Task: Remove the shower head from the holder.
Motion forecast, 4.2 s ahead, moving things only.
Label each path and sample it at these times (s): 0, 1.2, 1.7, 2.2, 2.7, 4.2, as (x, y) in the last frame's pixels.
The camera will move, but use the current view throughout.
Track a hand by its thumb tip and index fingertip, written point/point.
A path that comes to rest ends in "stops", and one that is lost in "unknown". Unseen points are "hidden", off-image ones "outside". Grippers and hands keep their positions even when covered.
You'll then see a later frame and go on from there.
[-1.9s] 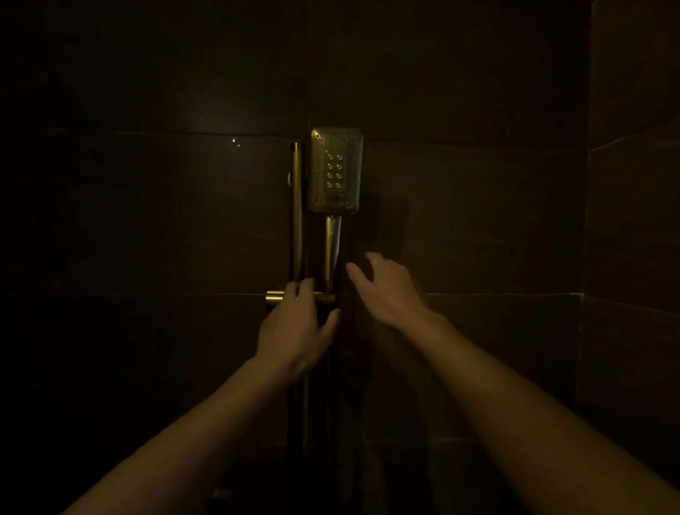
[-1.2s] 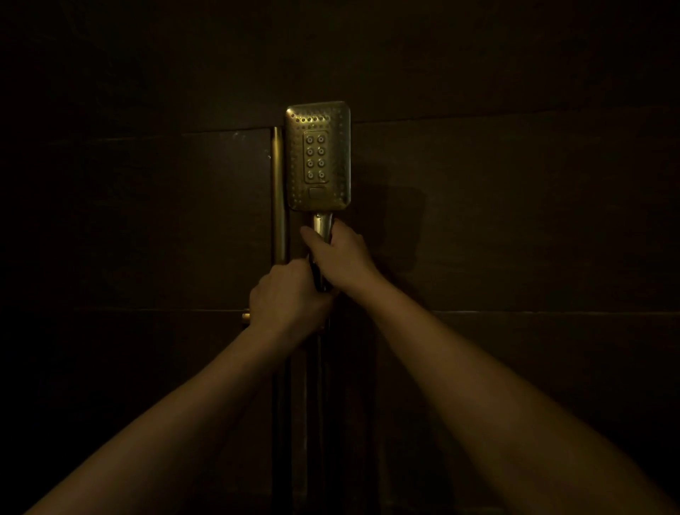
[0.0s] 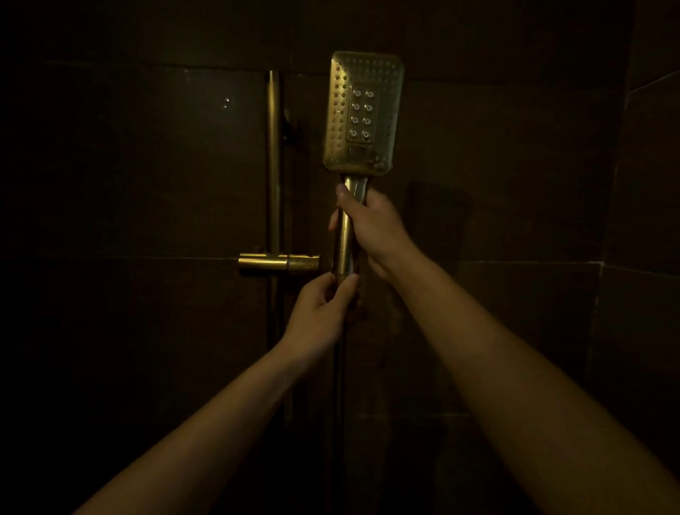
gold rectangular shower head: (359, 152) (344, 172) (356, 179) (361, 186) (360, 197) (356, 197)
dark shower hose: (339, 393) (334, 444) (343, 455) (345, 459) (343, 464) (334, 466)
left hand: (354, 276)/(366, 288) (353, 329)/(335, 317) (346, 326)/(366, 327) (362, 336)/(362, 328) (363, 344)/(340, 333) (354, 341)/(348, 338)
right hand: (339, 188)/(336, 203) (322, 204)/(320, 220) (328, 209)/(326, 225) (334, 216)/(331, 234) (333, 225)/(331, 242) (324, 222)/(323, 242)

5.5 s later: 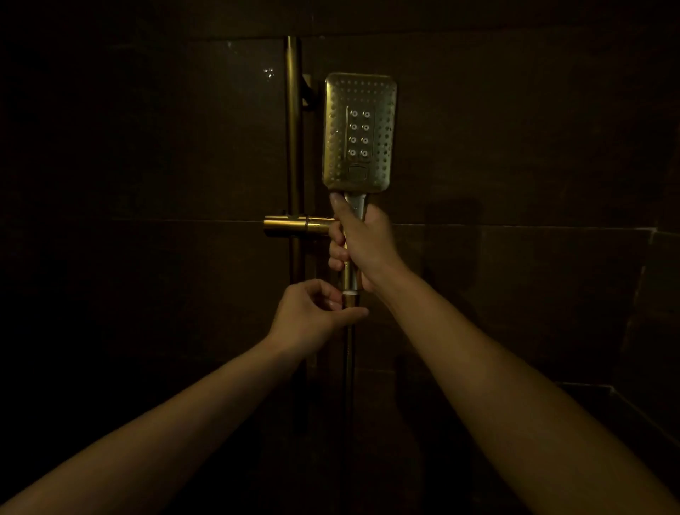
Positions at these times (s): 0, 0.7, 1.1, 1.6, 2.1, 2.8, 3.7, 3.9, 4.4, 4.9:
gold rectangular shower head: (357, 172) (345, 187) (338, 193) (340, 194) (342, 189) (345, 189) (346, 184) (348, 182) (345, 184) (362, 172)
dark shower hose: (348, 409) (339, 419) (336, 421) (342, 420) (340, 420) (341, 425) (342, 421) (342, 418) (344, 415) (341, 423)
left hand: (364, 312)/(347, 302) (356, 328)/(340, 320) (342, 328)/(352, 313) (344, 327)/(354, 317) (344, 327)/(348, 322) (347, 325)/(350, 322) (362, 325)/(347, 313) (352, 319)/(353, 313) (359, 318)/(351, 312) (350, 326)/(357, 323)
right hand: (331, 199)/(335, 215) (315, 216)/(321, 228) (309, 222)/(314, 232) (313, 222)/(316, 231) (313, 218)/(318, 227) (315, 218)/(322, 230) (317, 214)/(322, 225) (320, 211)/(324, 222) (318, 213)/(323, 223) (332, 199)/(337, 213)

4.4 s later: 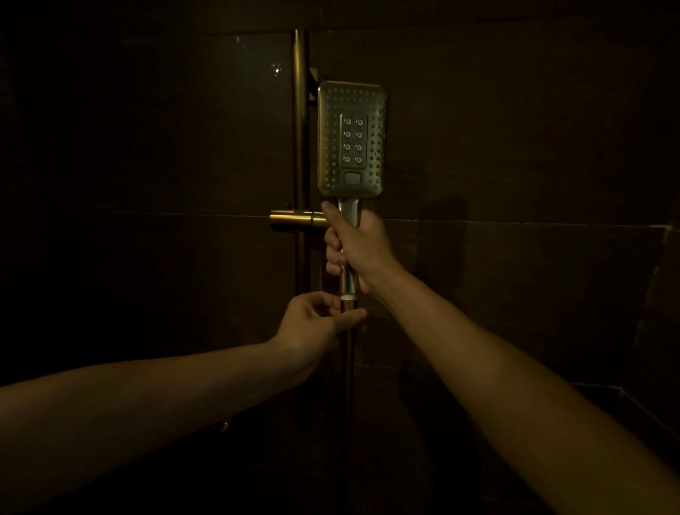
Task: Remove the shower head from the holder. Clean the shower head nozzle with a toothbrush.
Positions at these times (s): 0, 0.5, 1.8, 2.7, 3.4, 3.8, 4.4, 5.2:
gold rectangular shower head: (351, 178) (367, 167) (396, 167) (394, 173) (395, 182) (394, 189) (356, 347) outside
dark shower hose: (347, 410) (343, 417) (355, 304) (336, 321) (338, 334) (342, 348) stops
left hand: (363, 313)/(355, 307) (354, 321)/(361, 318) (360, 185)/(354, 168) (341, 198)/(340, 183) (334, 207)/(339, 204) (360, 288)/(356, 279) (389, 454)/(392, 444) outside
right hand: (323, 207)/(328, 217) (337, 194)/(342, 207) (369, 190)/(369, 200) (368, 197)/(372, 208) (367, 207)/(373, 217) (370, 211)/(371, 226) (350, 372)/(348, 390) outside

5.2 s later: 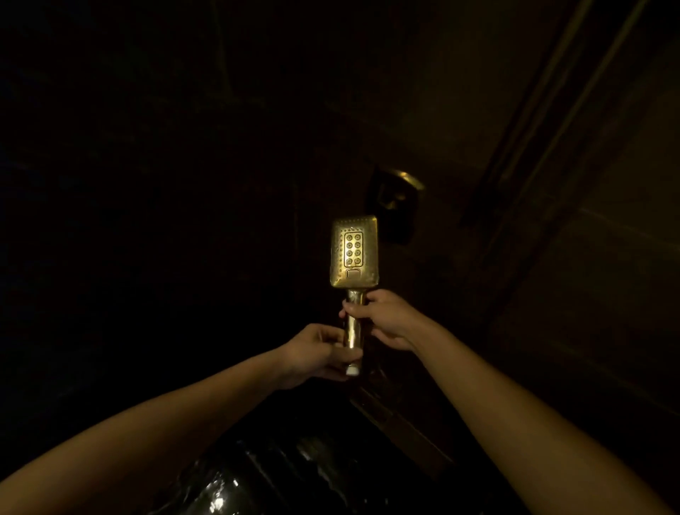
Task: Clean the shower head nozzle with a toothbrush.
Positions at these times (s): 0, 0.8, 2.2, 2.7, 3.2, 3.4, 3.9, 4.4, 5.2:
gold rectangular shower head: (354, 276) (24, 294) outside outside outside outside outside outside outside
left hand: (361, 353)/(360, 351) (87, 370)/(79, 365) outside outside outside outside outside outside outside
right hand: (344, 309)/(343, 303) (36, 337)/(34, 322) outside outside outside outside outside outside outside

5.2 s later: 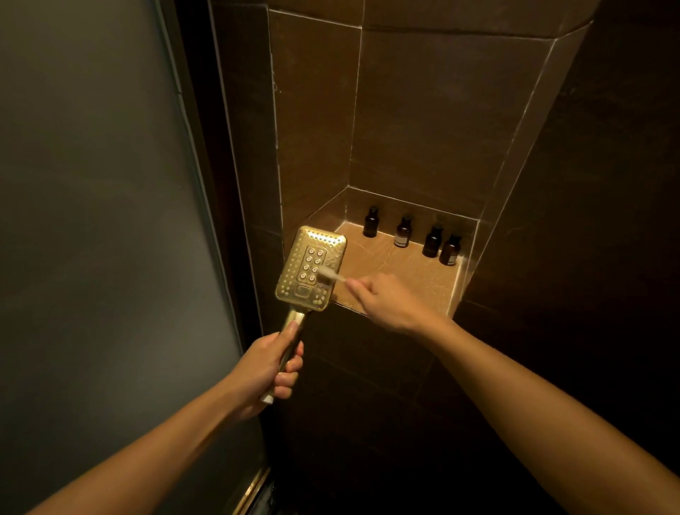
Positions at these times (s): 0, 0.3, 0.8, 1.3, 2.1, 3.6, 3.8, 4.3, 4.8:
gold rectangular shower head: (303, 294) (309, 308) (294, 294) (290, 294) (301, 299) (303, 316) (306, 319) (308, 317) (307, 310)
white toothbrush: (355, 285) (370, 269) (358, 293) (354, 282) (353, 276) (329, 315) (345, 278) (347, 279) (327, 320)
left hand: (299, 322)/(300, 350) (302, 337)/(301, 364) (290, 325)/(292, 351) (286, 323)/(288, 349) (292, 327)/(293, 354) (293, 345)/(294, 371) (294, 347)/(294, 374) (295, 343)/(294, 370) (298, 340)/(296, 365)
right hand: (345, 281)/(355, 307) (359, 260)/(369, 290) (353, 297)/(341, 305) (354, 283)/(364, 308) (353, 276)/(369, 303) (328, 314)/(347, 341) (342, 274)/(361, 304) (344, 278)/(362, 309) (327, 318)/(343, 346)

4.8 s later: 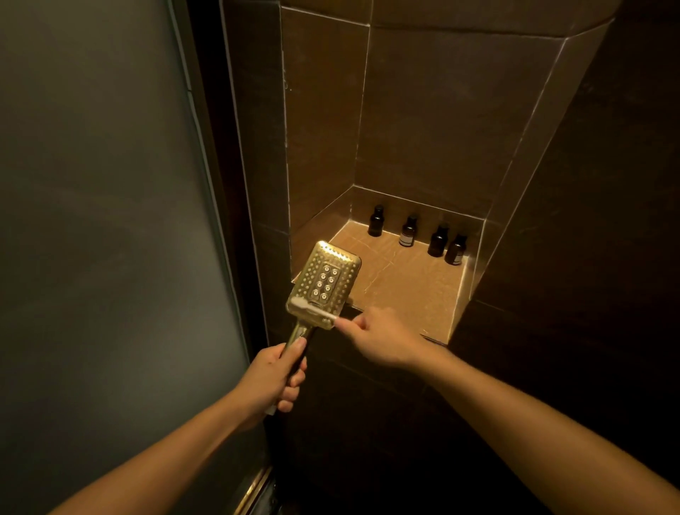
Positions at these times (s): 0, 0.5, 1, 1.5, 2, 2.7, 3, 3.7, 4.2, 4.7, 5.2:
gold rectangular shower head: (314, 309) (315, 319) (310, 320) (303, 310) (310, 307) (308, 302) (318, 309) (315, 298) (314, 294) (312, 318) (295, 323)
white toothbrush: (336, 319) (359, 281) (375, 280) (378, 285) (382, 292) (347, 331) (344, 337) (353, 325) (362, 325) (373, 336) (357, 333)
left hand: (306, 339)/(304, 364) (304, 345)/(302, 371) (300, 349)/(299, 374) (299, 338)/(298, 364) (304, 335)/(304, 361) (302, 330)/(303, 356) (313, 334)/(313, 360) (310, 325)/(310, 353) (311, 325)/(311, 351) (298, 349)/(293, 376) (280, 356)/(277, 384)
right hand: (334, 317)/(351, 345) (354, 279)/(368, 311) (372, 283)/(377, 315) (372, 286)/(376, 316) (374, 298)/(378, 327) (347, 331)/(363, 366) (345, 336)/(365, 370) (354, 324)/(377, 347) (367, 327)/(388, 350) (376, 334)/(398, 348) (359, 333)/(374, 362)

